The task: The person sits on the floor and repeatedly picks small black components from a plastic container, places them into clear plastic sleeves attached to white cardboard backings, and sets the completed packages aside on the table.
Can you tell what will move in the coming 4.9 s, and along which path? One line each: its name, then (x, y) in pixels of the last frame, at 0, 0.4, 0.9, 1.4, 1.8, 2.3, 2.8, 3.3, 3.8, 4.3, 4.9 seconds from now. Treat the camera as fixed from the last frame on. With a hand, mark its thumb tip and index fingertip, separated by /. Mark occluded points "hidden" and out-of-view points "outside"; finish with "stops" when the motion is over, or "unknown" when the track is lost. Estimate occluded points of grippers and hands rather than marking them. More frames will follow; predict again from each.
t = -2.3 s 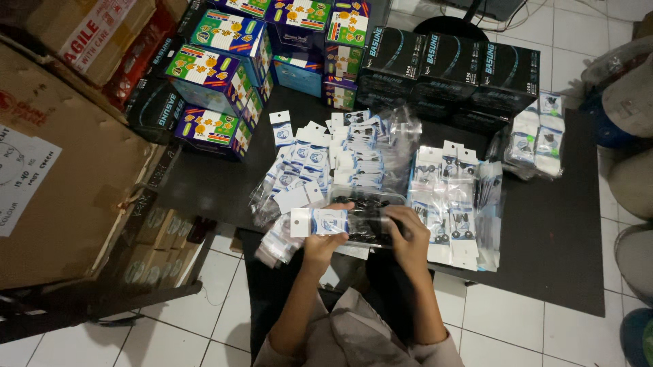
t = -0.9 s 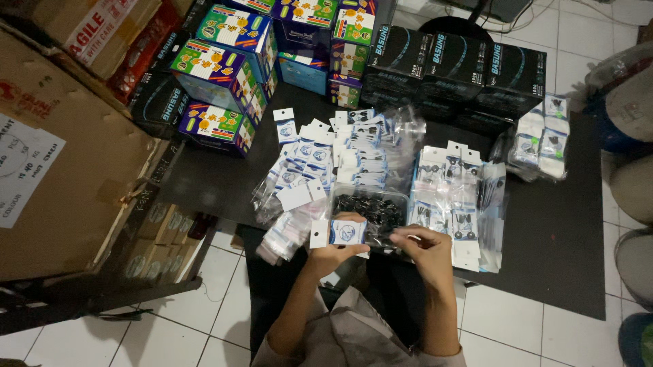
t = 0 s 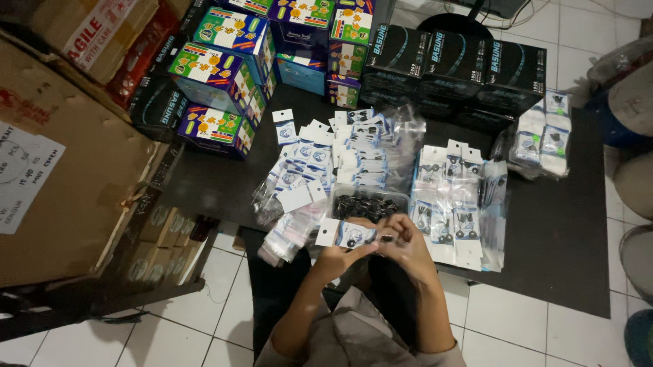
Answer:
clear sleeve with white and blue card: (357, 236) (361, 234) (360, 234) (353, 231) (330, 222) (329, 221) (324, 217) (330, 220) (331, 220) (342, 222) (352, 228)
left hand: (376, 248)/(372, 231) (371, 236)/(361, 229) (369, 241)/(349, 229) (359, 238)/(342, 209) (338, 232)/(318, 204) (336, 225)/(313, 201) (329, 222)/(306, 200) (333, 224)/(317, 204) (334, 228)/(316, 209) (344, 231)/(331, 221) (354, 230)/(344, 232)
right hand: (371, 246)/(386, 224) (377, 245)/(387, 223) (365, 249)/(376, 235) (372, 245)/(376, 232) (383, 225)/(387, 212) (370, 227)/(370, 225) (388, 210)/(388, 205) (391, 208)/(388, 204) (383, 211)/(389, 206) (381, 228)/(386, 218) (377, 231)/(383, 224)

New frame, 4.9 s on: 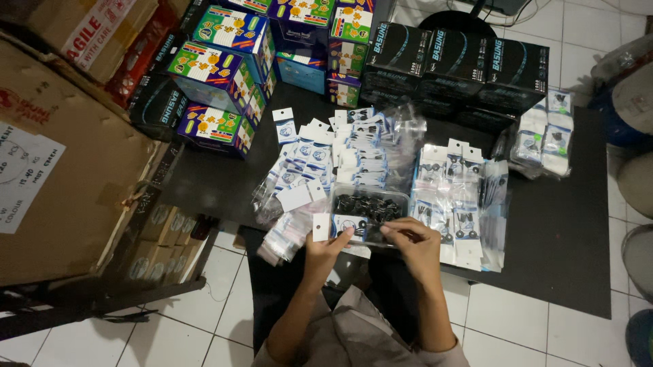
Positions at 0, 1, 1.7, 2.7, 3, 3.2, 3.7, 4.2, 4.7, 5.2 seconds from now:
clear sleeve with white and blue card: (352, 228) (357, 237) (352, 238) (353, 238) (354, 238) (354, 237) (354, 236) (355, 239) (349, 243) (334, 250)
left hand: (354, 230)/(345, 232) (363, 244)/(341, 238) (365, 248)/(334, 221) (360, 259)/(336, 232) (363, 258)/(337, 232) (359, 258)/(337, 239) (362, 254)/(344, 232) (362, 251)/(352, 256) (354, 265)/(335, 275) (343, 265)/(326, 272)
right hand: (377, 231)/(383, 224) (379, 243)/(395, 227) (373, 248)/(379, 229) (372, 242)/(377, 235) (373, 243)/(376, 237) (373, 243)/(376, 238) (372, 240)/(378, 227) (374, 244)/(380, 228) (365, 253)/(371, 238) (381, 264)/(365, 246)

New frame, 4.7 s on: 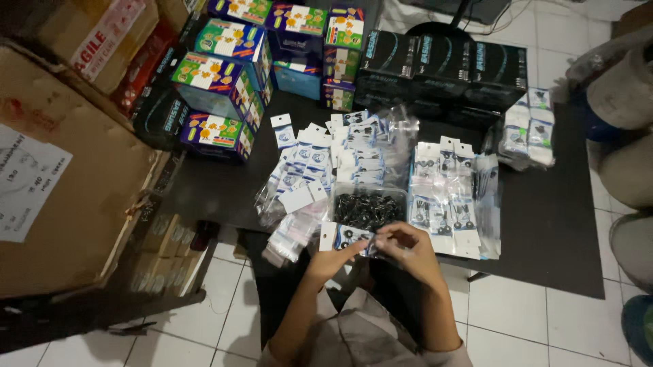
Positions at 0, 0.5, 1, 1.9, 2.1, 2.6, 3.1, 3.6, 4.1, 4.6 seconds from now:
clear sleeve with white and blue card: (355, 239) (342, 245) (380, 182) (369, 168) (360, 172) (360, 172) (360, 172) (360, 172) hidden hidden
clear sleeve with white and blue card: hidden hidden hidden hidden hidden hidden (314, 187) (313, 181) (349, 199) (343, 196)
left hand: (363, 257)/(344, 269) (354, 254)/(338, 264) (372, 194)/(355, 175) (352, 169)/(360, 169) (327, 168)/(328, 164) (310, 194)/(311, 167) (312, 198)/(312, 168) (315, 194)/(327, 165) (343, 176)/(334, 149) (330, 173)/(312, 154)
right hand: (373, 245)/(378, 230) (390, 252)/(373, 237) (400, 194)/(404, 184) (393, 187)/(386, 175) (398, 192)/(397, 178) (353, 196)/(350, 188) (363, 205)/(361, 197) (374, 208)/(371, 203) (381, 206)/(362, 206) (378, 215)/(374, 219)

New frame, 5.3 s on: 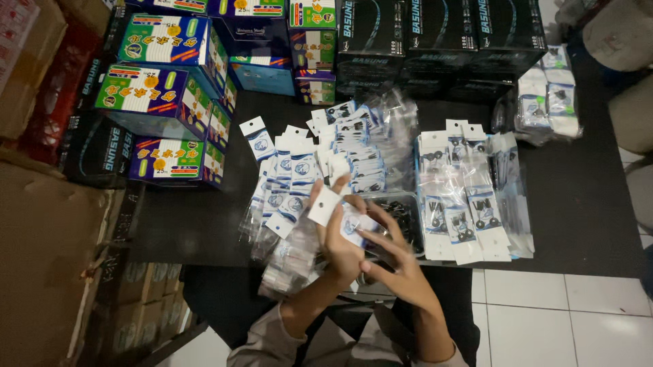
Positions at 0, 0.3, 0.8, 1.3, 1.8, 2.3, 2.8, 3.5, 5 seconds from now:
clear sleeve with white and blue card: (353, 226) (384, 217) (343, 194) (338, 189) (356, 200) (359, 206) (366, 208) (373, 213) (387, 214)
left hand: (341, 209)/(325, 180) (405, 234)/(400, 195) (362, 198)/(356, 178) (358, 193)/(347, 170) (373, 217)/(366, 183) (375, 228)/(365, 196) (382, 229)/(372, 197) (391, 239)/(382, 204) (386, 225)/(374, 219)
right hand: (361, 263)/(356, 232) (402, 241)/(385, 212) (404, 221)/(401, 212) (378, 226)/(383, 223) (401, 223)/(398, 216) (399, 229)/(408, 222) (411, 231)/(420, 227) (408, 231)/(433, 225) (399, 234)/(416, 208)

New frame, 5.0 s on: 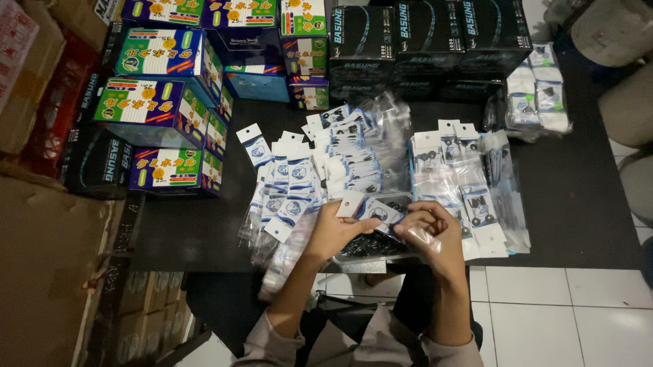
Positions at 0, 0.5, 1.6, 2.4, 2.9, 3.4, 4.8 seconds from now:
clear sleeve with white and blue card: (382, 213) (381, 217) (355, 197) (372, 206) (377, 213) (379, 222) (363, 184)
left hand: (380, 224)/(369, 219) (383, 226)/(374, 221) (351, 204)/(335, 208) (372, 211)/(358, 208) (370, 223)/(362, 219) (376, 219)/(365, 223) (359, 200)/(358, 196)
right hand: (393, 233)/(410, 206) (386, 228)/(399, 212) (388, 220)/(395, 213) (400, 215)/(408, 214) (394, 218)/(401, 216) (388, 226)/(396, 216) (395, 195)/(381, 189)

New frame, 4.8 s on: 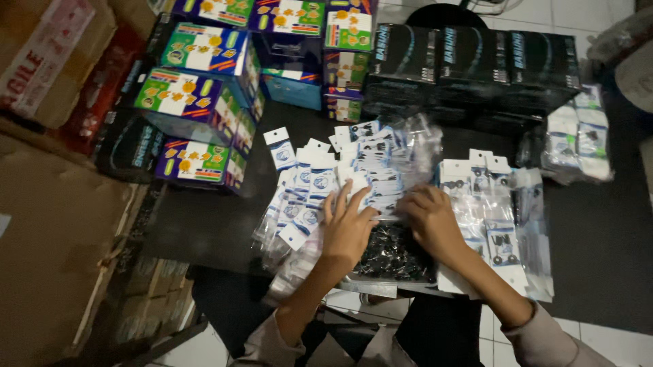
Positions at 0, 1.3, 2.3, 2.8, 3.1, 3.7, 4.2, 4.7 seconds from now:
clear sleeve with white and blue card: (283, 155) (270, 194) (292, 243) (306, 256) (315, 233) (341, 241) (352, 256) (324, 256)
left hand: (376, 221)/(375, 217) (289, 195)/(290, 181) (306, 245)/(281, 211) (302, 245)/(301, 229) (317, 238)/(320, 217) (335, 242)/(354, 222) (384, 287)/(371, 240) (353, 269)/(336, 240)
right hand: (413, 221)/(399, 212) (289, 255)/(301, 214) (318, 272)/(315, 248) (326, 276)/(330, 251) (353, 259)/(350, 245) (381, 269)/(390, 236) (387, 282)/(395, 231) (413, 263)/(414, 243)

